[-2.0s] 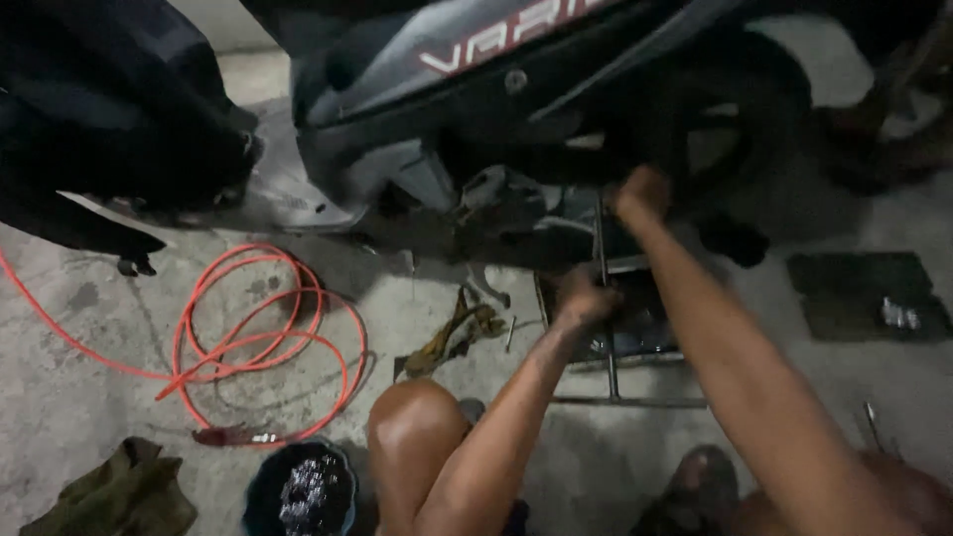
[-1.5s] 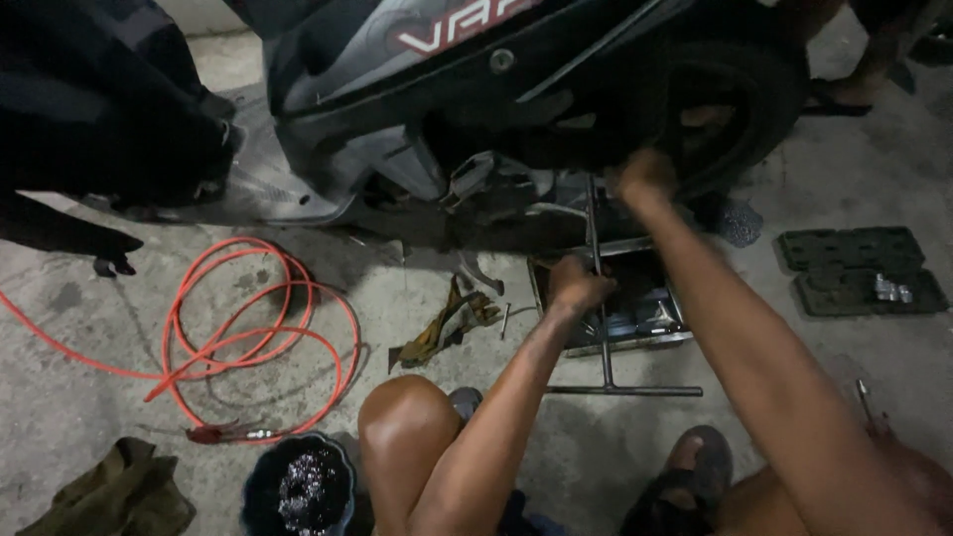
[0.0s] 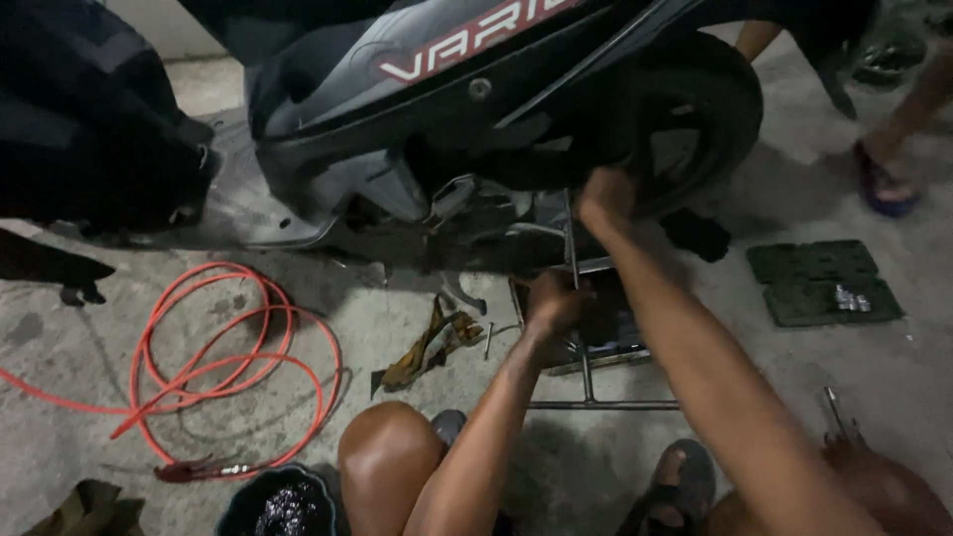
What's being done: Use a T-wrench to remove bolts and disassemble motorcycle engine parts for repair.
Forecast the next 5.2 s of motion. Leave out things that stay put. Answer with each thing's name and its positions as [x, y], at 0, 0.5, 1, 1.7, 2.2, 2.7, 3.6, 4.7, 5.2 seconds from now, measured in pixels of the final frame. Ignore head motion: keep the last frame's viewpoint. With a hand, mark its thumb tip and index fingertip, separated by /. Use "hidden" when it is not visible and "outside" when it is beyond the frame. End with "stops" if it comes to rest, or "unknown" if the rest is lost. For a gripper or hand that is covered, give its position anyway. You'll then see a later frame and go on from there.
right hand: [590, 187]/[600, 185] [608, 177]/[617, 170] [596, 181]/[605, 171] [591, 197]/[587, 210] [579, 191]/[585, 195] [578, 193]/[580, 202] [586, 197]/[592, 197] [577, 204]/[580, 207] [590, 200]/[583, 211]

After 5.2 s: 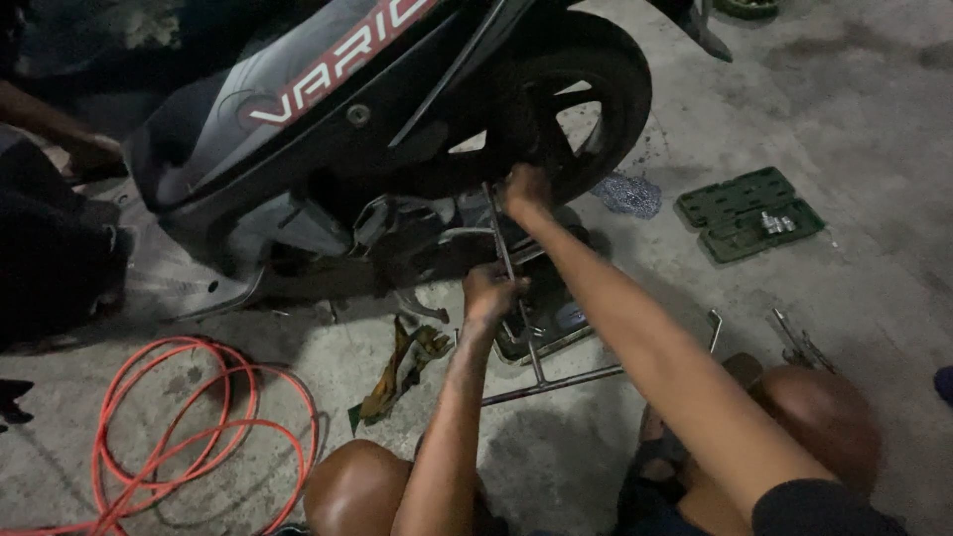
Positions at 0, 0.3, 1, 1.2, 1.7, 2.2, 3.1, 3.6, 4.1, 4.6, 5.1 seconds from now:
long metal T-handle wrench: [514, 286] [513, 285] [511, 289] [509, 287] [509, 284] [512, 289] [545, 302] [563, 299] stops
left hand: [527, 280]/[512, 270] [531, 282]/[515, 270] [522, 283]/[506, 269] [519, 284]/[503, 272] [522, 284]/[506, 272] [527, 282]/[515, 271] [561, 289]/[544, 284] [571, 302]/[555, 293] [566, 290]/[553, 287] [563, 285]/[544, 284] [579, 305]/[556, 294]
right hand: [514, 181]/[510, 193] [507, 179]/[508, 189] [506, 185]/[504, 197] [507, 188]/[508, 195] [506, 200]/[510, 197] [561, 247]/[562, 238] [582, 277]/[581, 276] [575, 354]/[593, 363] [585, 353]/[583, 347] [584, 342]/[576, 341] [579, 354]/[584, 349]

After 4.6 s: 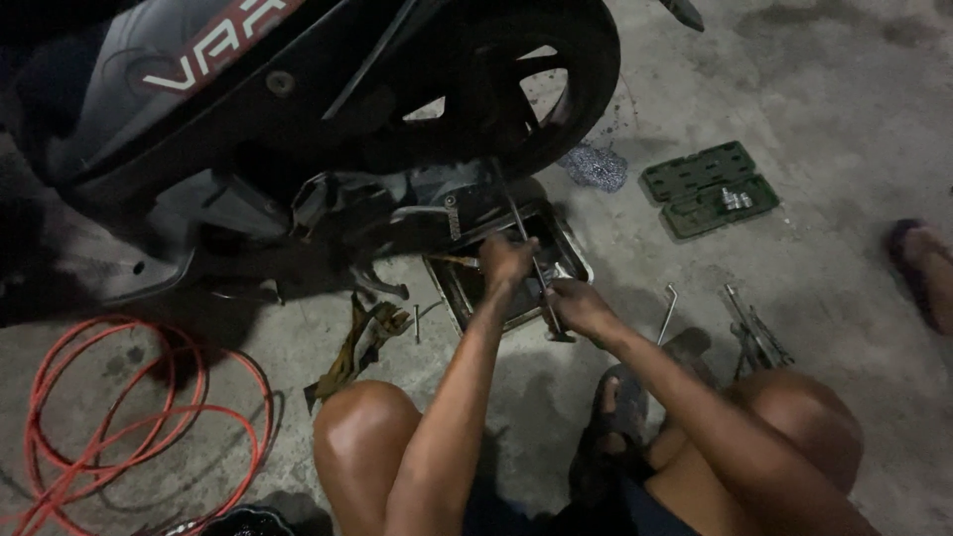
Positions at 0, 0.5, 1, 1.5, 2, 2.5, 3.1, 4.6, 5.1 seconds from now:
long metal T-handle wrench: [529, 250] [526, 255] [523, 260] [519, 267] [523, 252] [519, 262] [521, 275] [507, 269] [508, 265]
left hand: [529, 244]/[511, 243] [543, 262]/[522, 253] [524, 262]/[520, 258] [531, 267]/[520, 266] [526, 260]/[518, 257] [526, 259]/[518, 252] [520, 258]/[508, 252] [517, 273]/[506, 273] [525, 275]/[515, 262]
right hand: [547, 298]/[540, 297] [543, 309]/[548, 305] [539, 296]/[547, 295] [520, 304]/[533, 292] [535, 297]/[548, 303] [531, 301]/[537, 295] [537, 309]/[551, 305] [518, 322]/[525, 307] [521, 327]/[523, 323]

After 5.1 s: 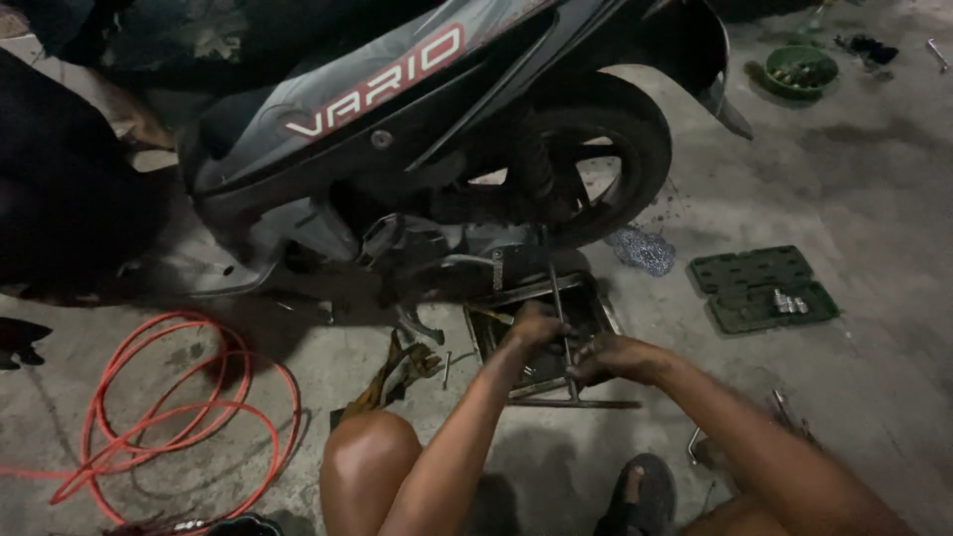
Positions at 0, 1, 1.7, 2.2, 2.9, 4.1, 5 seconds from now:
left hand: [575, 329]/[566, 317] [576, 328]/[565, 317] [580, 321]/[568, 315] [582, 321]/[574, 316] [583, 318]/[571, 312] [580, 329]/[572, 331] [572, 332]/[571, 340]
right hand: [565, 373]/[567, 372] [554, 362]/[571, 383] [561, 368]/[565, 373] [556, 368]/[556, 369] [545, 363]/[561, 384] [600, 236]/[601, 248] [545, 211]/[558, 226]

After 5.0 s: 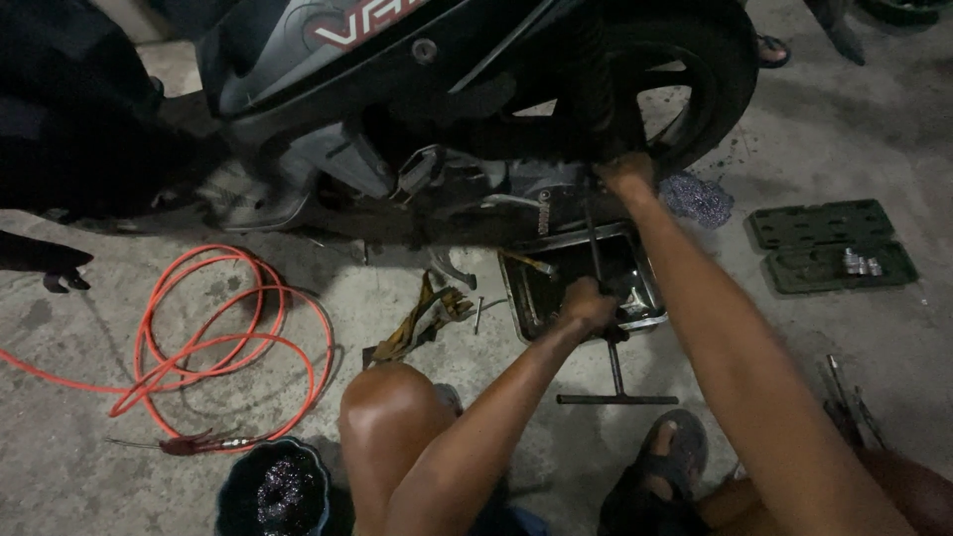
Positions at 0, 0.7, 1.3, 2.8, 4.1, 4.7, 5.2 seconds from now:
long metal T-handle wrench: [600, 287] [610, 294] [614, 292] [580, 297] [615, 274] stops
left hand: [618, 300]/[616, 308] [636, 306]/[631, 310] [637, 313]/[633, 317] [596, 293]/[593, 304] [628, 285]/[624, 287] [625, 281]/[617, 289] [620, 275]/[609, 280]
right hand: [595, 163]/[607, 180] [597, 175]/[608, 186] [593, 168]/[604, 174] [639, 269]/[648, 279] [608, 316]/[620, 320] [607, 304]/[622, 311] [609, 302]/[621, 309]

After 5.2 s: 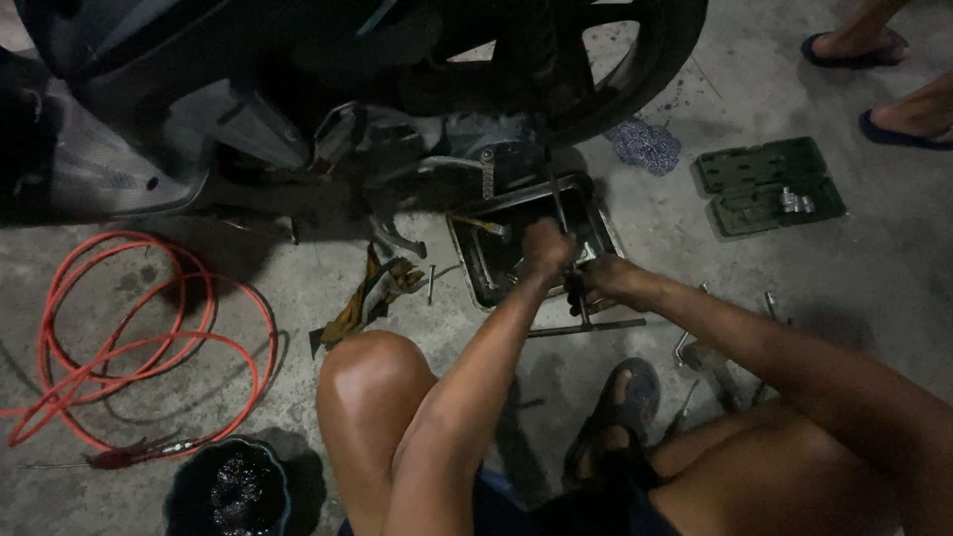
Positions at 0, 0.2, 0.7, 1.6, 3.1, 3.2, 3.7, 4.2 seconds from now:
long metal T-handle wrench: [566, 235] [564, 235] [564, 230] [575, 252] [561, 246] stops
left hand: [575, 238]/[564, 244] [576, 238]/[565, 244] [575, 240]/[562, 254] [603, 308]/[602, 299] [602, 295]/[595, 296] [599, 297]/[593, 293] [591, 294]/[589, 291] [589, 286]/[589, 281]
right hand: [565, 271]/[578, 274] [562, 274]/[575, 271] [568, 262]/[571, 254] [580, 252]/[593, 258] [554, 251]/[557, 255] [554, 251]/[561, 253] [554, 248]/[560, 250] [548, 239]/[552, 242]

